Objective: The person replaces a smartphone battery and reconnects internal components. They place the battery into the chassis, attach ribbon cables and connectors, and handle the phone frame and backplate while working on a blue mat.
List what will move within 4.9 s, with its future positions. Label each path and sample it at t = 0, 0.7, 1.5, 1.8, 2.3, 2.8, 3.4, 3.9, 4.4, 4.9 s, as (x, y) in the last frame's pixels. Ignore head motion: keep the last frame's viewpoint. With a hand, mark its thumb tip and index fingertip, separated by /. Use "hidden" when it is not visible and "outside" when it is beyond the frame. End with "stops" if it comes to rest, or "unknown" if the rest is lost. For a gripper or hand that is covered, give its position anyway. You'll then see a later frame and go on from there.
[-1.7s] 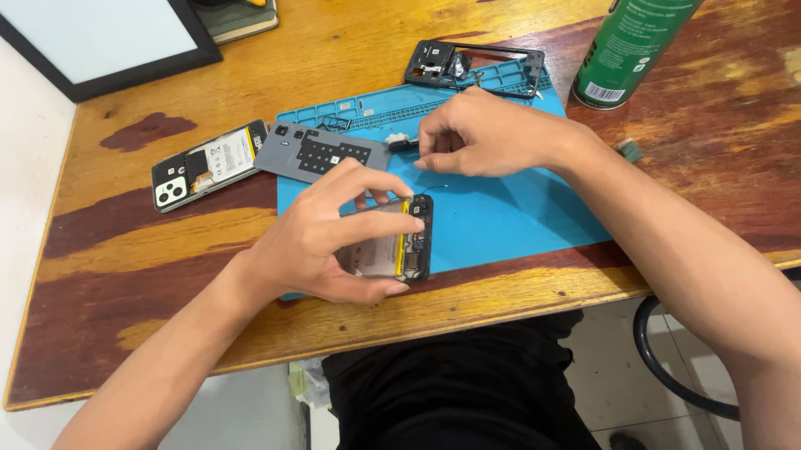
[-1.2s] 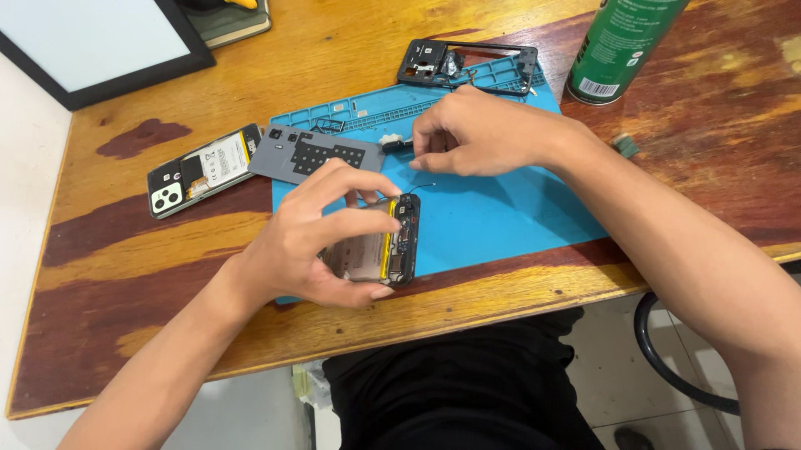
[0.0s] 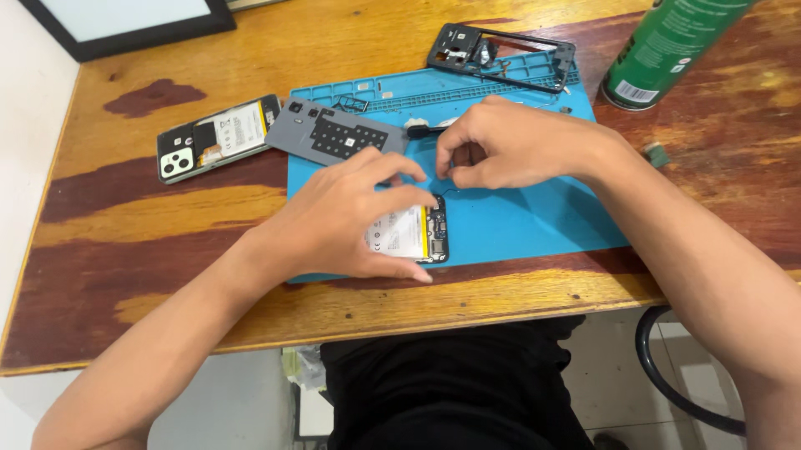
left hand: (422, 284)/(426, 208) (419, 281)/(425, 203) (417, 281)/(422, 214) (412, 284)/(412, 215) (415, 279)/(406, 199) (417, 276)/(401, 198) (417, 273)/(399, 203) (418, 275)/(407, 200) (415, 277)/(421, 210) (415, 274)/(419, 208)
right hand: (460, 178)/(450, 175) (455, 187)/(451, 188) (450, 183)/(452, 182) (453, 191)/(456, 189) (457, 204)/(439, 197) (460, 227)/(440, 209) (473, 227)/(460, 217) (450, 235)/(463, 198) (473, 223)/(457, 200) (474, 231)/(452, 221)

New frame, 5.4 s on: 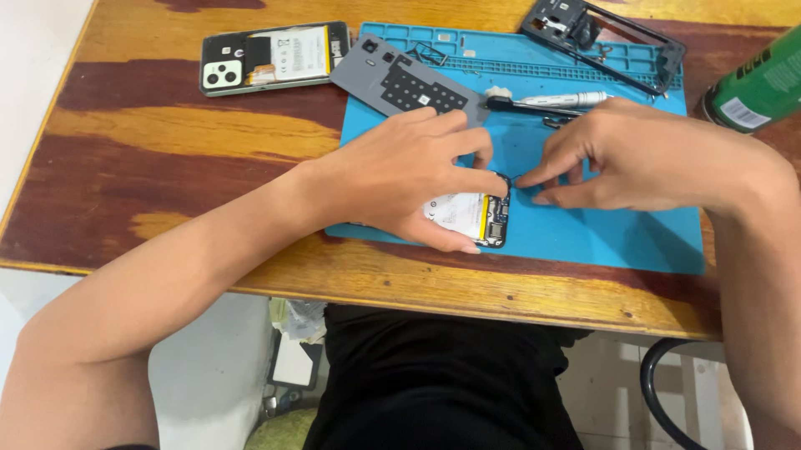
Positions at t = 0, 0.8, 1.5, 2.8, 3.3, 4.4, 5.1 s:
left hand: (467, 253)/(497, 194) (467, 245)/(496, 191) (461, 250)/(487, 187) (465, 247)/(485, 189) (463, 243)/(482, 183) (467, 252)/(486, 188) (467, 249)/(495, 145)
right hand: (537, 210)/(516, 191) (539, 207)/(512, 191) (524, 216)/(507, 196) (546, 212)/(521, 199) (540, 206)/(518, 200) (530, 210)/(506, 197) (527, 179)/(517, 157)

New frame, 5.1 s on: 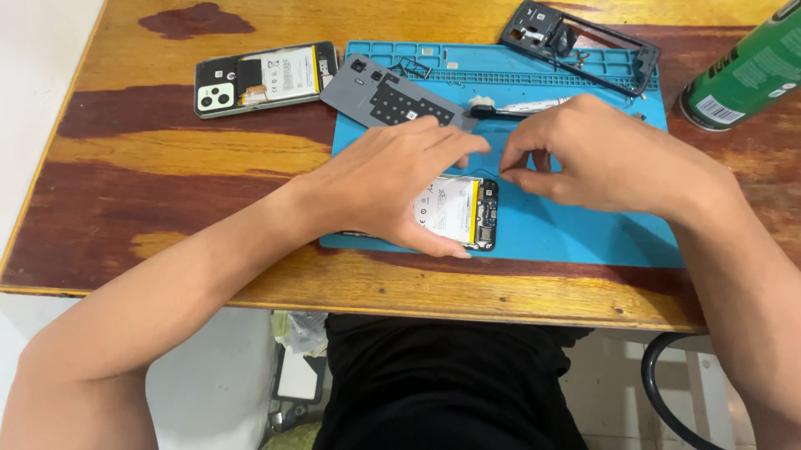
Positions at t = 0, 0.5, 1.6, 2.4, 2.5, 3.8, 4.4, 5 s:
left hand: (459, 254)/(480, 153) (458, 256)/(460, 175) (456, 255)/(463, 183) (455, 256)/(469, 183) (456, 257)/(470, 182) (457, 253)/(478, 188) (457, 253)/(478, 198) (457, 255)/(478, 203)
right hand: (515, 185)/(504, 164) (521, 186)/(493, 173) (512, 192)/(498, 171) (511, 197)/(494, 173) (513, 198)/(495, 176) (498, 210)/(495, 200) (511, 212)/(505, 200) (511, 217)/(509, 208)

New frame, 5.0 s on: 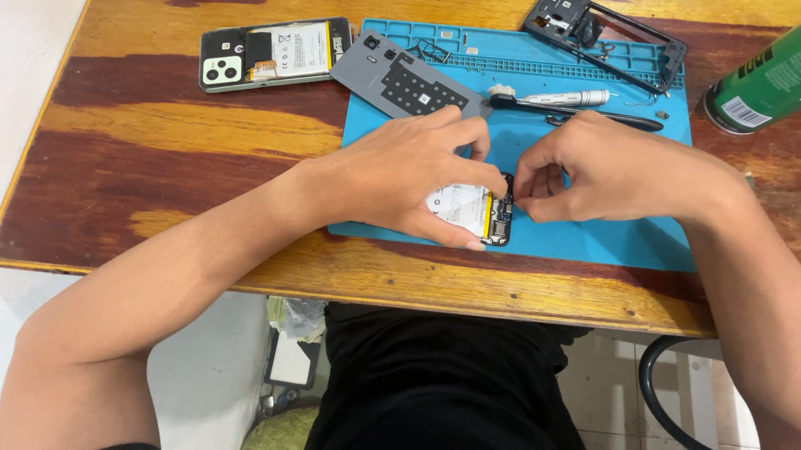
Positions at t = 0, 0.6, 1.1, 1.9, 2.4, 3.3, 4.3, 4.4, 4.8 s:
black cleaning brush: (572, 111) (572, 111) (572, 111) (572, 111) (511, 128) (528, 124) stops
left hand: (470, 250)/(495, 198) (467, 252)/(497, 182) (467, 257)/(483, 165) (466, 250)/(496, 186) (465, 248)/(492, 180) (465, 247)/(498, 201) (474, 258)/(503, 212) (471, 259)/(501, 211) (466, 240)/(489, 176)
right hand: (526, 214)/(523, 205) (527, 215)/(521, 202) (529, 203)/(532, 194) (526, 199)/(526, 180) (523, 200)/(522, 185) (524, 200)/(525, 191) (524, 201)/(520, 186) (525, 206)/(521, 192) (520, 199)/(513, 186)

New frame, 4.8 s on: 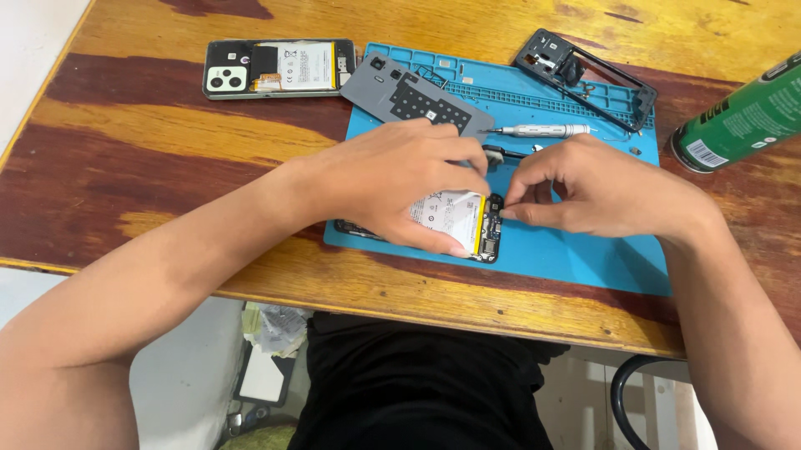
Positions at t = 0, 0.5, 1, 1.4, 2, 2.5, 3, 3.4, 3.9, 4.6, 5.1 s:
left hand: (457, 257)/(480, 199) (458, 261)/(484, 193) (457, 256)/(478, 206) (455, 254)/(479, 207) (458, 255)/(486, 205) (456, 256)/(482, 204) (457, 256)/(481, 201) (457, 255)/(480, 200) (458, 258)/(481, 202) (457, 257)/(481, 203) (455, 266)/(482, 218)
right hand: (506, 222)/(500, 210) (502, 224)/(501, 213) (498, 230)/(494, 212) (510, 216)/(500, 204) (519, 211)/(508, 198) (513, 230)/(500, 218) (518, 230)/(489, 213) (516, 219)/(502, 202) (506, 225)/(491, 212) stops

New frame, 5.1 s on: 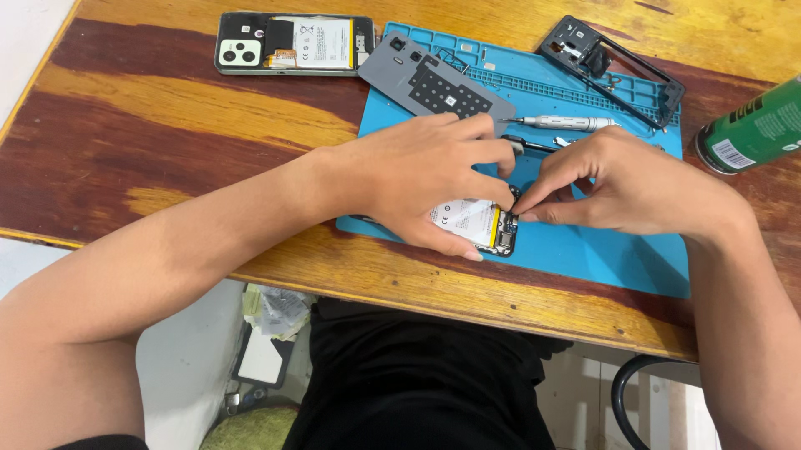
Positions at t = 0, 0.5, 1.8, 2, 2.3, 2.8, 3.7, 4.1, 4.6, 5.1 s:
left hand: (472, 261)/(502, 212) (472, 258)/(506, 204) (468, 255)/(503, 188) (468, 256)/(502, 186) (467, 258)/(502, 188) (473, 259)/(522, 206) (494, 248)/(505, 201) (490, 245)/(504, 198) (475, 172)/(487, 144) (425, 135)/(441, 49)
right hand: (527, 225)/(509, 209) (527, 230)/(509, 212) (526, 226)/(510, 208) (530, 227)/(514, 209) (556, 150)/(548, 136) (550, 147)/(545, 135) (546, 181)/(539, 178) (522, 218)/(513, 213) (537, 195)/(528, 191) (550, 160)/(543, 149)

